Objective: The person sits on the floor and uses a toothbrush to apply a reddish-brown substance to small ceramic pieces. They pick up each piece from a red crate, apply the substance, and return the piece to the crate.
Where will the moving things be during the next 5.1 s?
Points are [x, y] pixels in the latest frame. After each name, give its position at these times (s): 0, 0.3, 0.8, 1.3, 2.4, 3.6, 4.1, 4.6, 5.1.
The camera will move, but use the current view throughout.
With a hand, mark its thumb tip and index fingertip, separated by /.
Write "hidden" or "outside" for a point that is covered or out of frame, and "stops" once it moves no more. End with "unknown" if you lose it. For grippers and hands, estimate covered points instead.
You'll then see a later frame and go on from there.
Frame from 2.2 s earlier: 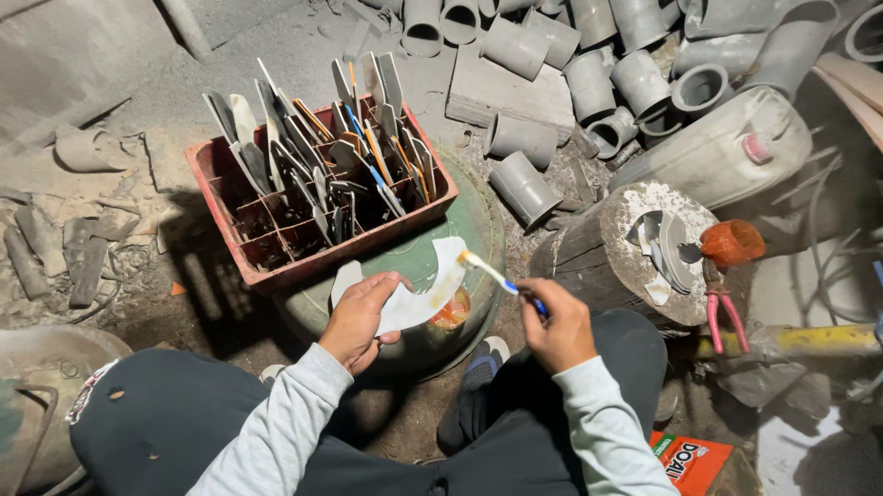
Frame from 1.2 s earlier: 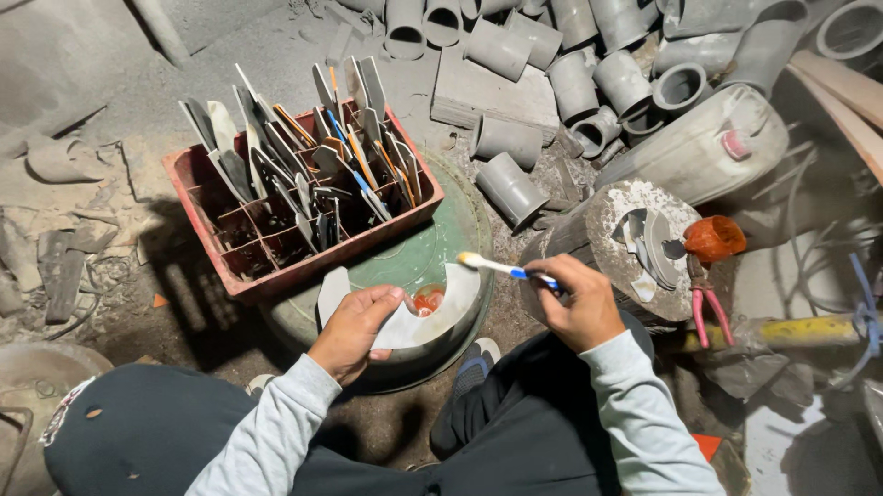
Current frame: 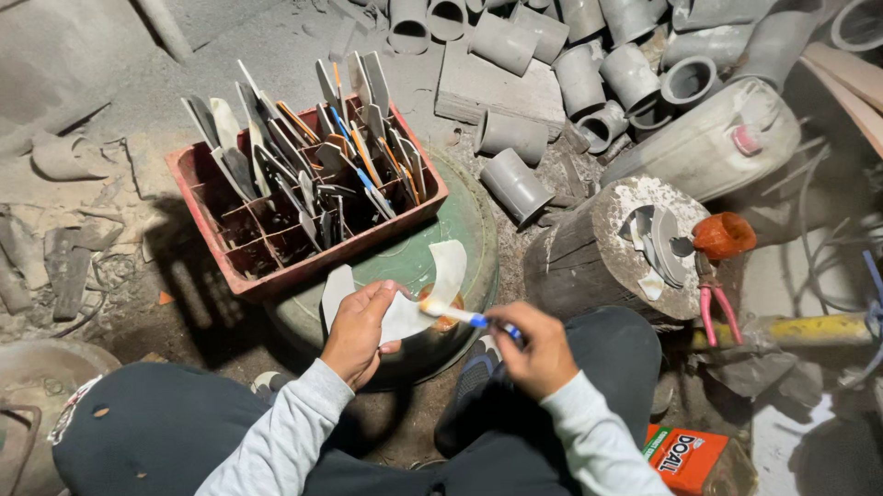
blue and white toothbrush: [473, 320] [537, 246] [435, 310] [522, 284] [457, 313] [491, 365] [485, 290] [495, 277] [500, 303]
white curved flat piece: [428, 309] [442, 306] [409, 252] [419, 310] [412, 273] [414, 280] [428, 291] [436, 299] [423, 293]
left hand: [386, 283]/[404, 298] [393, 284]/[412, 300] [376, 280]/[383, 255] [375, 300]/[432, 308] [396, 309]/[397, 292] [400, 295]/[412, 293] [409, 298]/[439, 292] [415, 308]/[445, 301] [399, 295]/[432, 298]
right hand: [496, 330]/[487, 316] [548, 264]/[545, 254] [418, 330]/[408, 319] [512, 328]/[503, 320] [477, 327]/[471, 308] [507, 363]/[503, 346] [491, 310]/[491, 296] [503, 296]/[503, 281] [519, 313]/[514, 299]

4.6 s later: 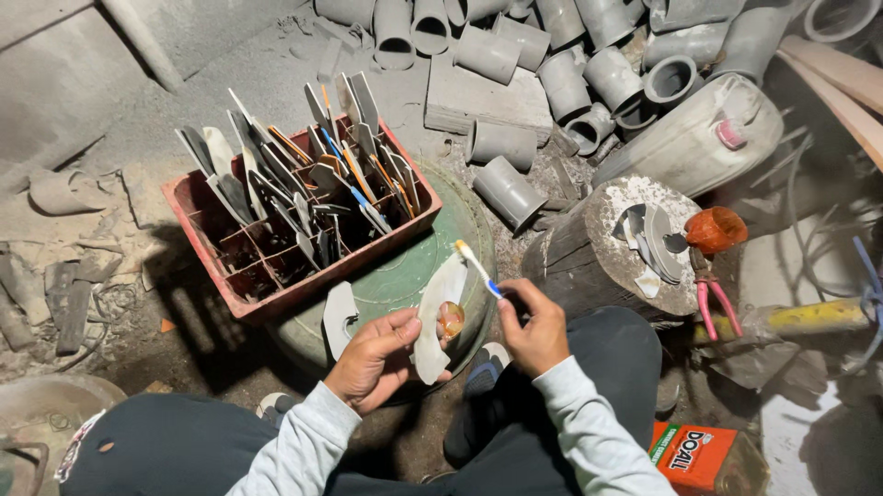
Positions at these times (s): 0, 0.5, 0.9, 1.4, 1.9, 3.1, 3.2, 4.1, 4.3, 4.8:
blue and white toothbrush: [490, 282] [496, 308] [520, 280] [568, 264] [714, 234] [501, 303] [503, 290] [487, 308] [522, 284] [506, 306]
white curved flat piece: [432, 309] [419, 304] [430, 314] [429, 308] [430, 305] [421, 299] [428, 308] [429, 309] [426, 308] [416, 293]
left hand: [412, 319]/[441, 310] [395, 307]/[428, 308] [404, 318]/[438, 319] [404, 316]/[438, 316] [407, 315]/[440, 314] [398, 306]/[431, 304] [405, 309]/[440, 311] [404, 315]/[439, 314] [402, 314]/[437, 311] [392, 305]/[427, 301]
right hand: [499, 301]/[498, 286] [515, 317]/[510, 303] [535, 294]/[532, 280] [580, 278]/[583, 264] [730, 256]/[723, 250] [512, 318]/[510, 303] [518, 311]/[516, 296] [509, 322]/[502, 306] [532, 302]/[529, 287] [525, 323]/[523, 309]

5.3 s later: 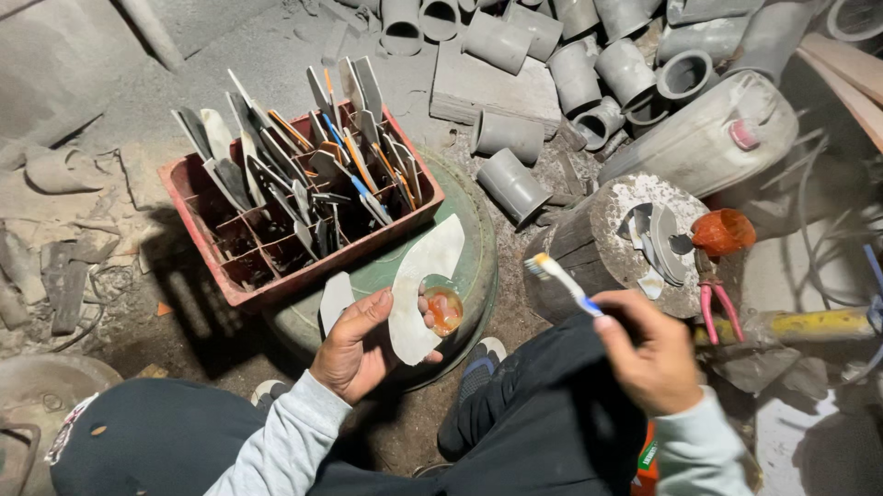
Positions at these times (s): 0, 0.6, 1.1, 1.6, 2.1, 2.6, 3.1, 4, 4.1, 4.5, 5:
blue and white toothbrush: [584, 300] [605, 260] [496, 295] [480, 183] [324, 75] [291, 57] [301, 127] [458, 203] [471, 247] [451, 303] [483, 319]
white curved flat piece: [411, 281] [398, 274] [389, 262] [319, 164] [321, 134] [309, 132] [330, 165] hidden hidden hidden hidden
white curved piece with brown stain: [334, 300] [334, 300] [334, 300] [334, 300] [334, 300] [334, 300] [334, 300] [344, 309] [347, 303] [344, 306] [367, 299]
left hand: [383, 293]/[419, 287] [371, 301]/[409, 272] [381, 305]/[399, 274] [328, 216]/[314, 193] [318, 193]/[303, 160] [301, 175]/[273, 126] [247, 145]/[217, 112] [348, 298]/[339, 293] [350, 297]/[341, 288] [340, 308]/[313, 287] [360, 301]/[363, 289]
right hand: [602, 323]/[596, 307] [592, 283]/[591, 274] [497, 315]/[493, 299] [447, 222]/[454, 189] [311, 130]/[305, 95] [289, 104]/[290, 99] [320, 165]/[303, 151] [453, 227]/[461, 209] [478, 261]/[483, 245] [473, 318]/[466, 299] [502, 320]/[501, 307]

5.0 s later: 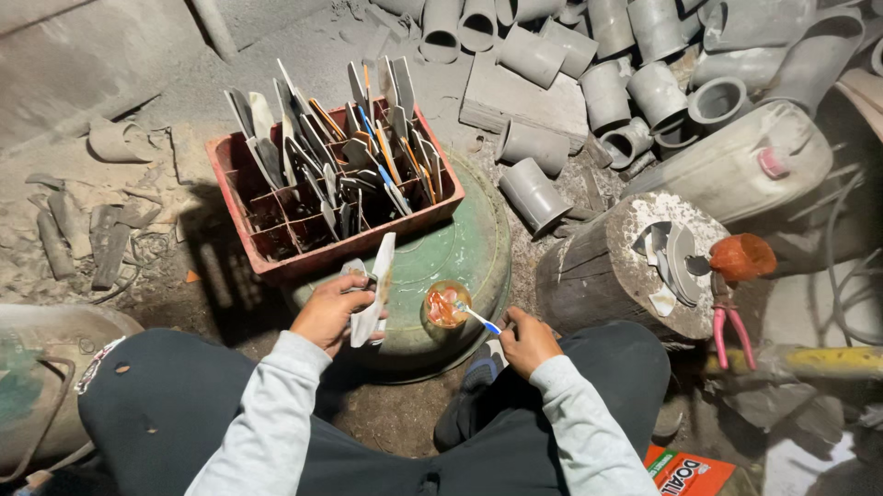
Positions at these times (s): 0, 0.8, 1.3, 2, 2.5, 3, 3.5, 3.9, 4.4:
blue and white toothbrush: [488, 325] [486, 318] [496, 307] [489, 315] [486, 307] [605, 262] [529, 280] [495, 303] [625, 267]
white curved piece with brown stain: [377, 292] [411, 290] [429, 301] [438, 313] [436, 311] [430, 306] [433, 308] [434, 322] [358, 252]
left hand: [370, 294]/[375, 283] [374, 284]/[401, 280] [388, 292]/[405, 289] [391, 299]/[417, 304] [393, 296]/[415, 299] [386, 290]/[409, 298] [393, 291]/[403, 304] [398, 301]/[409, 314] [280, 228]/[319, 241]
right hand: [507, 328]/[507, 316] [501, 332]/[497, 318] [523, 327]/[506, 304] [517, 337]/[505, 313] [512, 323]/[506, 300] [622, 290]/[612, 283] [549, 301]/[549, 283] [521, 324]/[506, 301] [589, 271]/[579, 269]

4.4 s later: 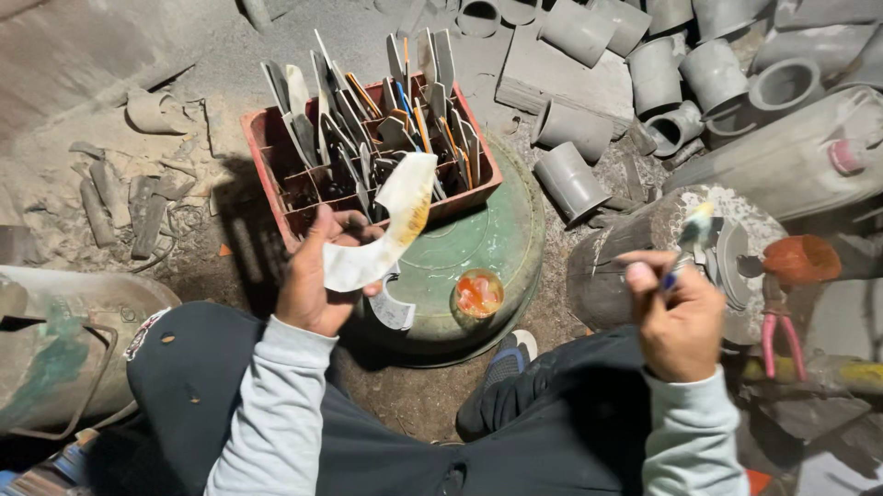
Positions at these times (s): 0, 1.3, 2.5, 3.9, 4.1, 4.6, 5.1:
blue and white toothbrush: [677, 266] [566, 291] [534, 259] [515, 294] [549, 283] [528, 283] [485, 299]
white curved piece with brown stain: [396, 237] [487, 298] [432, 287] [467, 277] [476, 279] [478, 284] [441, 258]
left hand: [318, 208]/[356, 224] [437, 270]/[450, 295] [413, 280]/[441, 285] [444, 277]/[476, 283] [451, 285]/[486, 290] [456, 291]/[490, 292] [420, 270]/[453, 263]
right hand: [637, 268]/[626, 266] [559, 309]/[553, 299] [547, 272]/[548, 263] [536, 311]/[534, 296] [548, 300]/[547, 285] [543, 305]/[538, 285] [507, 313]/[497, 298]

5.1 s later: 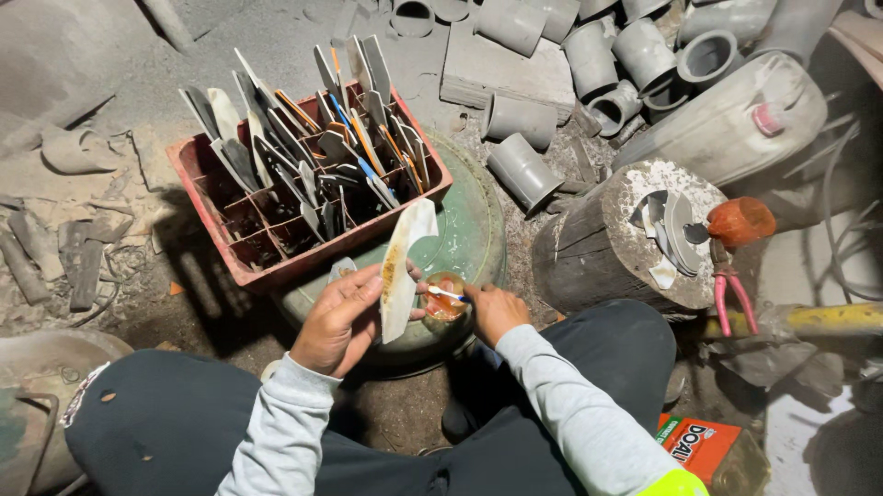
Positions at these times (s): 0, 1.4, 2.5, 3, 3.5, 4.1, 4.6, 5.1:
blue and white toothbrush: [455, 296] [489, 270] [505, 266] [510, 270] [507, 268] [509, 274] [523, 266] [543, 252]
white curved piece with brown stain: [397, 263] [424, 274] [428, 269] [429, 268] [429, 270] [427, 276] [427, 273] [435, 289]
left hand: [377, 278]/[411, 267] [400, 284]/[437, 281] [405, 290]/[440, 278] [405, 288]/[438, 274] [402, 287]/[439, 278] [404, 291]/[444, 283] [400, 291]/[442, 284] [400, 307]/[446, 300]
right hand: [479, 308]/[468, 294] [502, 285]/[500, 270] [514, 285]/[516, 268] [515, 291]/[516, 275] [519, 291]/[518, 272] [518, 290]/[517, 272] [534, 279]/[531, 262] [556, 263]/[552, 247]

